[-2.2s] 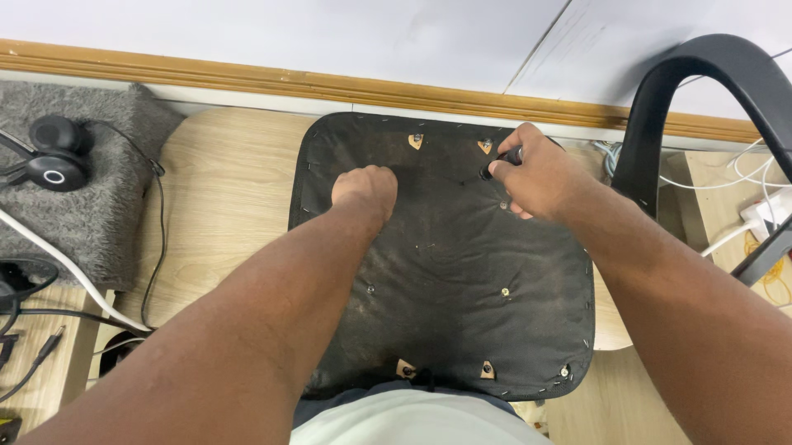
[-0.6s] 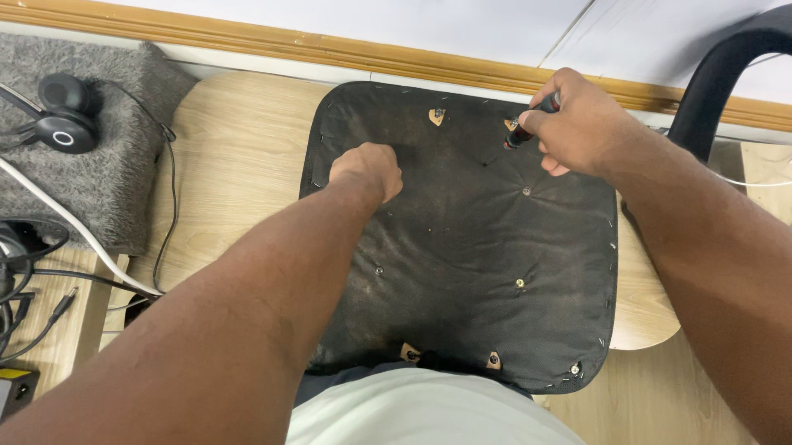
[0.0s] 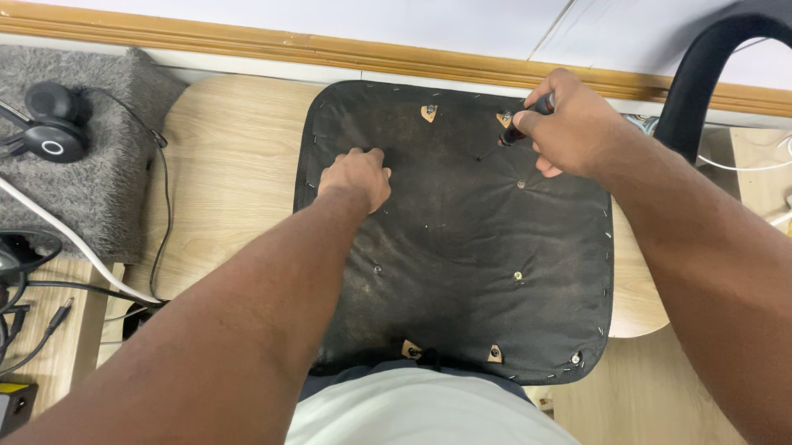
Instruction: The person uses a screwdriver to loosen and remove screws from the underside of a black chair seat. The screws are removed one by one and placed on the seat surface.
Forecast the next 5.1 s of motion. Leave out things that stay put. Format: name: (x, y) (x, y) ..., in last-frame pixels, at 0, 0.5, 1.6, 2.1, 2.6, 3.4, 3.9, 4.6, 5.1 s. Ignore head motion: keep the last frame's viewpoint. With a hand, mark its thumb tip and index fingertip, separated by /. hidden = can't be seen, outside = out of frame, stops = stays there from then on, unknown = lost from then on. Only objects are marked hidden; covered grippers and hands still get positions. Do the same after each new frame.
black-handled screwdriver: (516, 130) (516, 132) (496, 121) (443, 128) (432, 117) (433, 131) (415, 126) (409, 128) (438, 110)
small metal screw: hidden (391, 169) (392, 161) (388, 168) (387, 166) (384, 162) (384, 163) (377, 162) (379, 158)
left hand: (389, 169)/(375, 164) (396, 190)/(387, 163) (373, 220)/(382, 162) (400, 185)/(382, 168) (392, 165)/(386, 162) (386, 169)/(388, 159) (385, 169)/(388, 160) stops
right hand: (518, 118)/(537, 107) (518, 125)/(537, 116) (489, 109)/(508, 101) (447, 126)/(455, 114) (441, 115)/(447, 103) (431, 131)/(439, 110) (417, 123)/(428, 108) (414, 123)/(433, 100) (444, 98)/(464, 81)

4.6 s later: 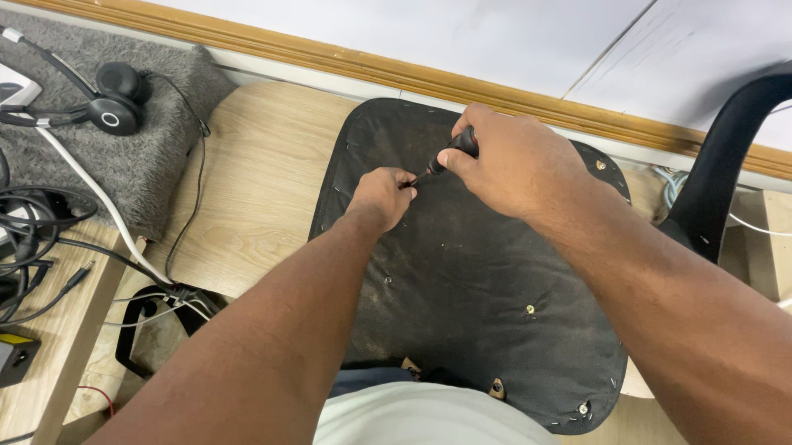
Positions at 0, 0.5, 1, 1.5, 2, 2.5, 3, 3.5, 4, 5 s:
black-handled screwdriver: (443, 161) (474, 146) (507, 188) stops
left hand: (414, 193)/(414, 183) (413, 188)/(405, 183) (414, 191)/(399, 183) (412, 187)/(398, 181) (402, 192)/(401, 189) (398, 192)/(399, 188) (401, 196)/(400, 190) (400, 198)/(403, 191) (403, 189)/(398, 189) (406, 195)/(406, 186)
right hand: (448, 156)/(470, 136) (482, 135)/(503, 120) (505, 185)/(516, 185) stops

